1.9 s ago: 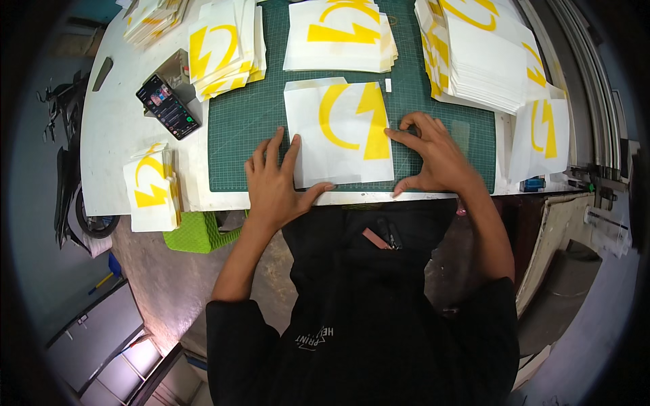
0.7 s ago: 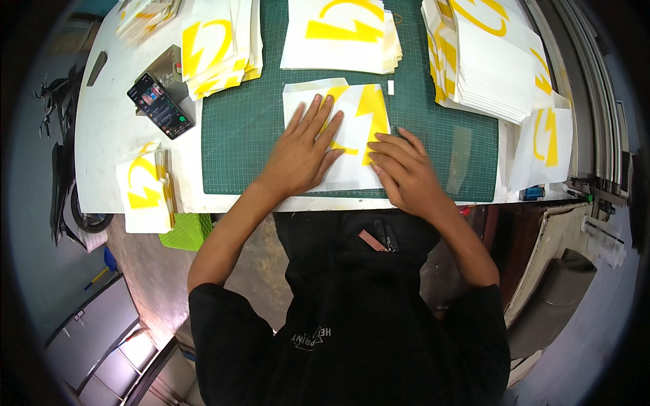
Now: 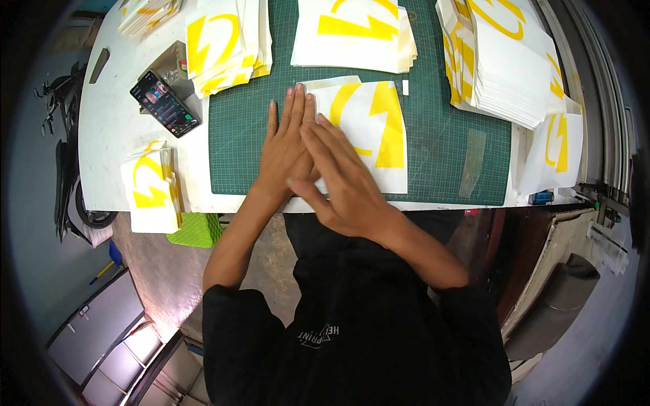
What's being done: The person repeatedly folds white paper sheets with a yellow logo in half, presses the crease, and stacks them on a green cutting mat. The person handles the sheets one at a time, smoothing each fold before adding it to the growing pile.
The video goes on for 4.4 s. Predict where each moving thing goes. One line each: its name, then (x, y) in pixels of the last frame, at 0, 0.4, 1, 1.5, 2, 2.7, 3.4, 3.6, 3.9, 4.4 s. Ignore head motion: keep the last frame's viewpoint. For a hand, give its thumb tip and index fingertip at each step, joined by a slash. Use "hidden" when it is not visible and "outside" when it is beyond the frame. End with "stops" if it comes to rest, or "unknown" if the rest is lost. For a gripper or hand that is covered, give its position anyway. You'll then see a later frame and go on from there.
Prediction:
left hand: (325, 140)/(307, 96) (329, 142)/(308, 95) (335, 142)/(305, 95) (342, 147)/(334, 101) (341, 150)/(332, 100) (347, 163)/(351, 115) (324, 180)/(327, 127) (317, 190)/(322, 124) (313, 192)/(320, 117) (310, 192)/(317, 109)
right hand: (294, 184)/(306, 130) (301, 169)/(320, 117) (322, 185)/(337, 129) (412, 161)/(416, 148) (395, 146)/(403, 112) (390, 154)/(386, 141) (398, 171)/(387, 150) (409, 179)/(393, 149) (408, 193)/(395, 151) (399, 134)/(390, 102)

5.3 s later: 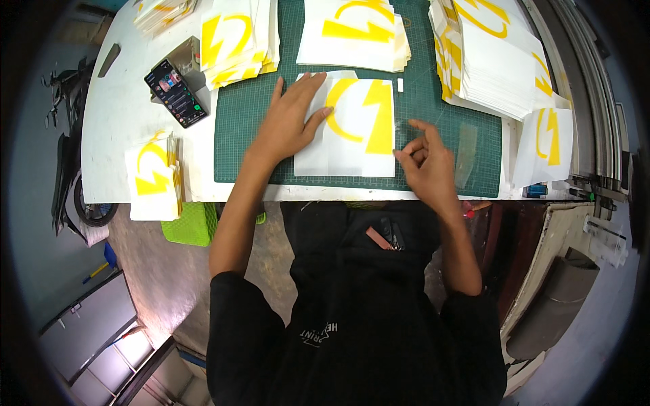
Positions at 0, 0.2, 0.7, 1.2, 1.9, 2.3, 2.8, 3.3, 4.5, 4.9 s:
white paper bag with yellow logo: (345, 126) (361, 126) (364, 136) (365, 147) (365, 150) stops
left hand: (328, 110)/(322, 76) (333, 130)/(308, 101) (347, 167)/(345, 127) (342, 178)/(351, 161) (343, 198)/(347, 169) (343, 199)/(347, 168) (374, 222)/(377, 179) (375, 222)/(378, 180) (362, 207)/(363, 173) (339, 166)/(340, 127)
right hand: (398, 151)/(408, 127) (406, 142)/(417, 121) (384, 171)/(386, 137) (394, 179)/(384, 168) (383, 199)/(382, 175) (384, 199)/(383, 174) (405, 196)/(406, 173) (369, 124)/(368, 104) (363, 164)/(378, 124) (368, 161)/(378, 124)

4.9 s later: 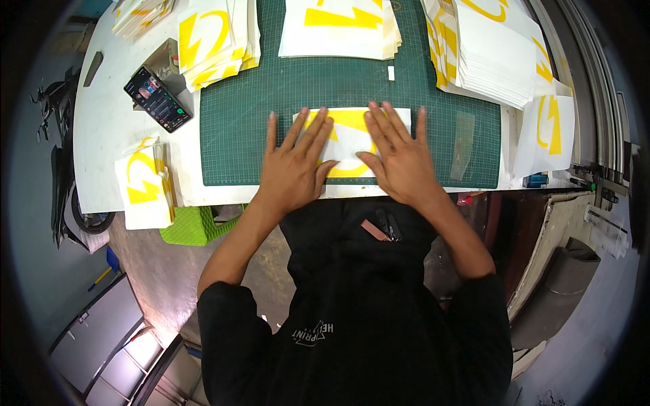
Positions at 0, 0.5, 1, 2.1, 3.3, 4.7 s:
white paper bag with yellow logo: (352, 143) (355, 140) (352, 142) (354, 140) (304, 81) (214, 25)
clear plastic creasing strip: (462, 146) (459, 142) (337, 137) (330, 161) (464, 136) (464, 136)
left hand: (330, 161)/(329, 121) (325, 158)/(319, 111) (322, 177)/(316, 102) (319, 182)/(312, 99) (276, 85)/(273, 76) (313, 129)/(300, 110)
right hand: (360, 154)/(369, 115) (452, 145)/(474, 146) (343, 137)/(357, 125) (336, 165)/(346, 152) (436, 165)/(445, 159) (374, 49)/(371, 44)

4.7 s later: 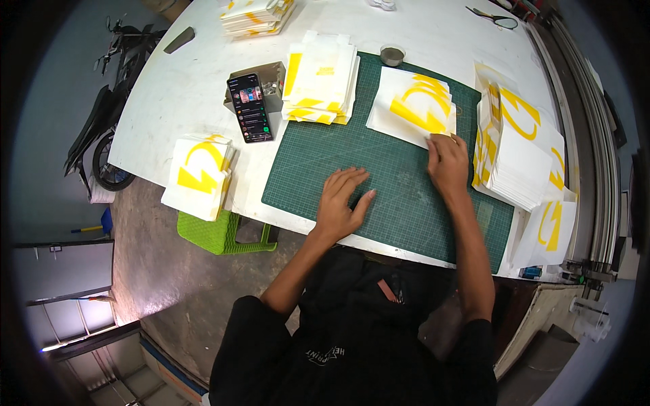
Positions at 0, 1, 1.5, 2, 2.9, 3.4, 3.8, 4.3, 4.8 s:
white paper bag with yellow logo: (325, 75) (321, 67) (306, 51) (321, 75) stops
white paper bag with yellow logo: (411, 107) (396, 179) (392, 178) (392, 178) (392, 178) (402, 189) (413, 187) (417, 213) (414, 217)
white paper bag with yellow logo: (295, 74) (295, 74) (315, 82) (380, 47) (412, 109) stops
left hand: (370, 193)/(366, 174) (302, 74)/(300, 85) (284, 51)/(283, 60) (301, 88)/(297, 98) (327, 153)/(319, 149) (372, 169)/(364, 165) (366, 159)/(363, 151) (372, 196)/(370, 172) (367, 211)/(366, 193)
right hand: (433, 144)/(432, 139) (356, 173)/(359, 165) (325, 95)/(337, 105) (375, 62)/(383, 41) (401, 144)/(412, 134) (430, 205)/(432, 209) (436, 220)/(438, 210) (441, 232)/(461, 230) (440, 241)/(449, 232)

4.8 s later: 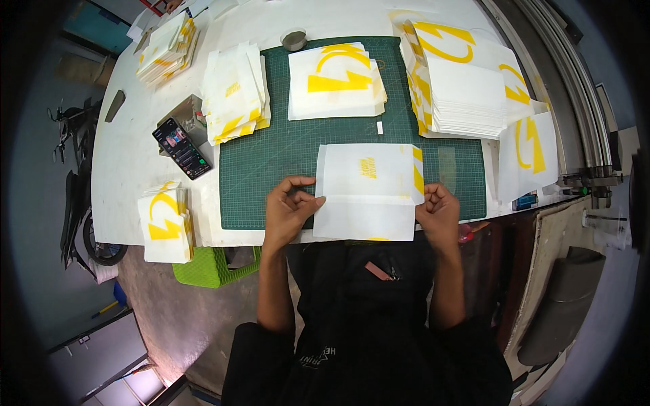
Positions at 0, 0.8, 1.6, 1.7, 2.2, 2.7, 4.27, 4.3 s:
white paper bag with yellow logo: (368, 191) (367, 192) (369, 221) (368, 220) (366, 216) (366, 206) (364, 180) (364, 181)
left hand: (320, 201)/(313, 183) (313, 196)/(317, 187) (320, 214)/(317, 178) (320, 220)/(321, 180) (323, 199)/(310, 189) (305, 197)/(308, 183) (326, 213)/(320, 204) (325, 213)/(319, 205)
right hand: (409, 204)/(415, 191) (403, 207)/(406, 210) (424, 227)/(403, 201) (424, 227)/(404, 201) (406, 231)/(402, 199) (412, 209)/(403, 189) (407, 207)/(408, 193) (407, 207)/(408, 194)

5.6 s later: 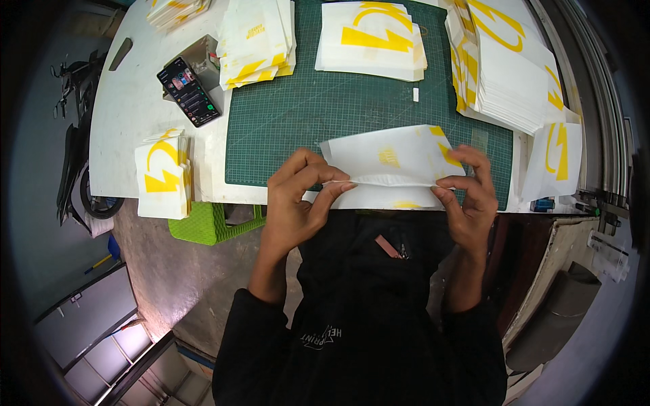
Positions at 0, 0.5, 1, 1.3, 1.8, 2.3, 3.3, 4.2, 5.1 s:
white paper bag with yellow logo: (389, 171) (386, 207) (379, 198) (372, 216) (369, 208) (372, 201) (371, 212) (387, 228) (379, 200)
left hand: (347, 184)/(344, 176) (337, 188)/(330, 187) (327, 194)/(325, 177) (326, 194)/(326, 180) (318, 203)/(318, 186) (322, 203)/(319, 188) (328, 207)/(324, 204) (379, 211)/(380, 208) (326, 210)/(331, 206)
right hand: (434, 185)/(440, 179) (440, 195)/(450, 174) (426, 198)/(437, 177) (423, 200)/(432, 185) (419, 204)/(423, 189) (435, 203)/(435, 195) (418, 209)/(416, 203) (407, 212)/(404, 208) (437, 203)/(438, 185)

